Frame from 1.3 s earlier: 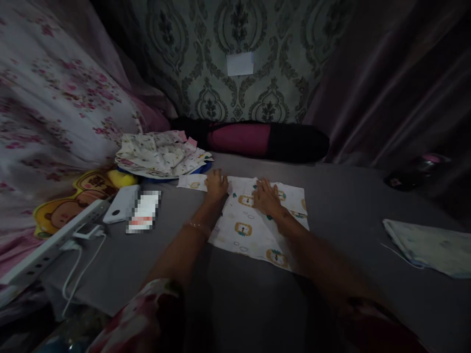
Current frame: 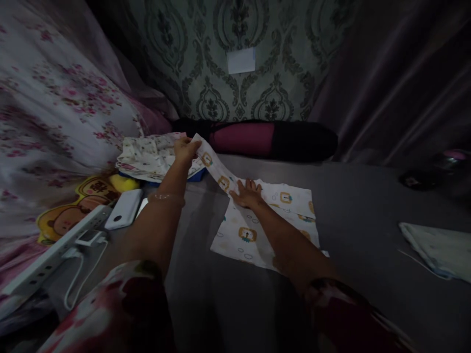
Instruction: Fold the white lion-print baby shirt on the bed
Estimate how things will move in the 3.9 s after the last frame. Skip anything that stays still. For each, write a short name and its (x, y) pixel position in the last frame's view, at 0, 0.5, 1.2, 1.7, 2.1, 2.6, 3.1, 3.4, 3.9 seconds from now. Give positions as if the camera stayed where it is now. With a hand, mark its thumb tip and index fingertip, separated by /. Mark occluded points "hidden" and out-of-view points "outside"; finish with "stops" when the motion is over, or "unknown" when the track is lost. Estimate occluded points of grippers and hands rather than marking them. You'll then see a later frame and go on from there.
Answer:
left hand: (200, 142)/(198, 142) (238, 143)/(237, 145) (254, 187)/(257, 182) (245, 194)/(245, 185) (239, 194)/(241, 185) (254, 185)/(255, 177) (269, 194)/(268, 185) (263, 191)/(258, 181) (253, 191)/(251, 181)
right hand: (231, 191)/(239, 181) (253, 183)/(251, 175) (302, 183)/(289, 183) (290, 195)/(292, 194) (293, 198)/(296, 195) (296, 190)/(295, 182) (272, 198)/(270, 188) (276, 197)/(279, 187) (284, 197)/(291, 188)

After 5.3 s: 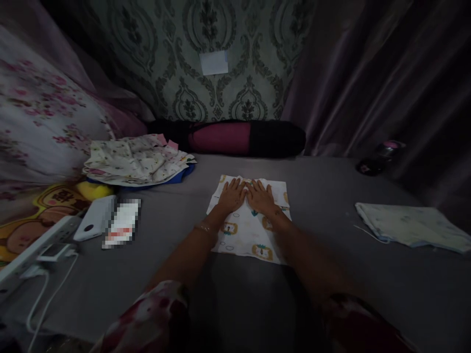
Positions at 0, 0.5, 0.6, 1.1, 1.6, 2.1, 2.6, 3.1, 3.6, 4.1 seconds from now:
white lion-print baby shirt: (250, 216) (250, 216) (250, 216) (250, 216) (250, 216) (250, 218) (249, 220) (250, 216) (252, 200) (252, 195)
left hand: (245, 191)/(244, 182) (246, 191)/(240, 181) (245, 190)/(239, 181) (239, 187)/(230, 180) (216, 196)/(209, 190) (209, 223)/(204, 210) (200, 254)/(211, 233) (203, 223)/(211, 219) (217, 192)/(218, 196) (220, 183)/(222, 180)
right hand: (249, 191)/(247, 183) (255, 191)/(256, 182) (255, 191)/(256, 182) (264, 190)/(271, 182) (291, 199)/(293, 197) (291, 232)/(288, 223) (294, 268)/(284, 248) (294, 251)/(283, 236) (288, 204)/(286, 208) (285, 190)/(286, 192)

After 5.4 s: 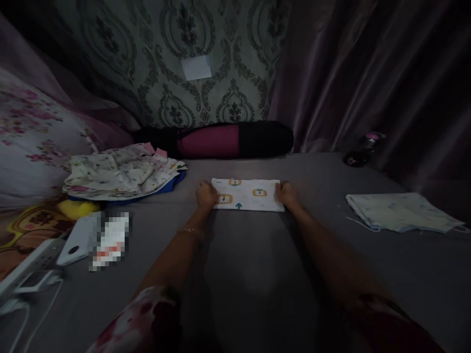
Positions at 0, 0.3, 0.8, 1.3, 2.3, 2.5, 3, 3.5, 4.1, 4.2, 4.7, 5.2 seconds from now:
left hand: (211, 184)/(208, 184) (238, 191)/(238, 183) (240, 192)/(238, 183) (232, 189)/(221, 183) (223, 188)/(219, 182) (225, 187)/(219, 181) (230, 190)/(225, 182) (242, 193)/(239, 183) (216, 183)/(217, 178) (212, 184)/(214, 179) (205, 186)/(208, 181) (202, 186)/(204, 181)
right hand: (278, 184)/(281, 186) (249, 189)/(248, 180) (243, 192)/(243, 182) (255, 190)/(265, 181) (264, 187)/(272, 181) (263, 186)/(269, 180) (256, 189)/(260, 182) (249, 191)/(251, 183) (231, 189)/(236, 181) (230, 190)/(235, 182) (225, 189)/(229, 180) (221, 189)/(227, 181)

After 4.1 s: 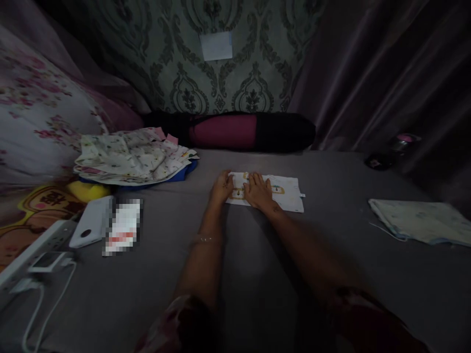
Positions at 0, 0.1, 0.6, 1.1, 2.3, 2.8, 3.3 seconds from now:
left hand: (231, 176)/(232, 170) (226, 176)/(227, 172) (219, 178)/(221, 173) (215, 178)/(217, 173) (214, 180)/(218, 171) (239, 183)/(241, 176) (242, 182)/(242, 175)
right hand: (247, 184)/(251, 175) (245, 184)/(250, 176) (240, 183)/(244, 174) (236, 183)/(241, 174) (222, 183)/(223, 174) (244, 187)/(244, 176) (247, 185)/(247, 175)

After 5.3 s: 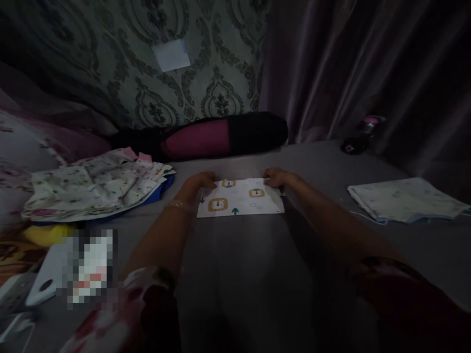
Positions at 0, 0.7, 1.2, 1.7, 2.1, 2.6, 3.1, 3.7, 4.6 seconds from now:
white lion-print baby shirt: (241, 197) (241, 194) (243, 171) (248, 200) (247, 213) stops
right hand: (267, 184)/(263, 181) (270, 180)/(268, 180) (280, 160)/(272, 157) (290, 201)/(278, 195) (293, 225)/(279, 220) (261, 210)/(256, 200) (250, 213)/(245, 199) (247, 210)/(242, 197) (254, 207)/(252, 196)

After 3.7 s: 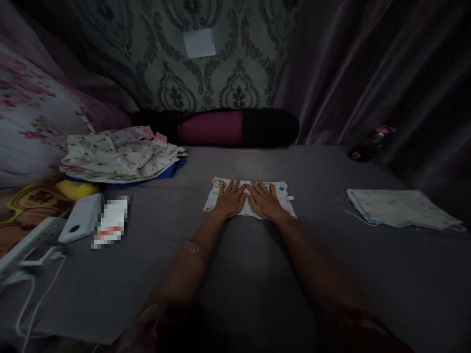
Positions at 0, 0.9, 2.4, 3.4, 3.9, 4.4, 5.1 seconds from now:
left hand: (245, 194)/(246, 184) (240, 193)/(232, 183) (224, 189)/(218, 182) (242, 193)/(238, 183) (246, 196)/(243, 186) (209, 183)/(209, 179) (205, 183)/(206, 178)
right hand: (250, 196)/(247, 185) (256, 195)/(256, 185) (274, 191)/(279, 183) (260, 192)/(263, 183) (256, 197)/(259, 186) (234, 193)/(238, 183) (221, 192)/(225, 182)

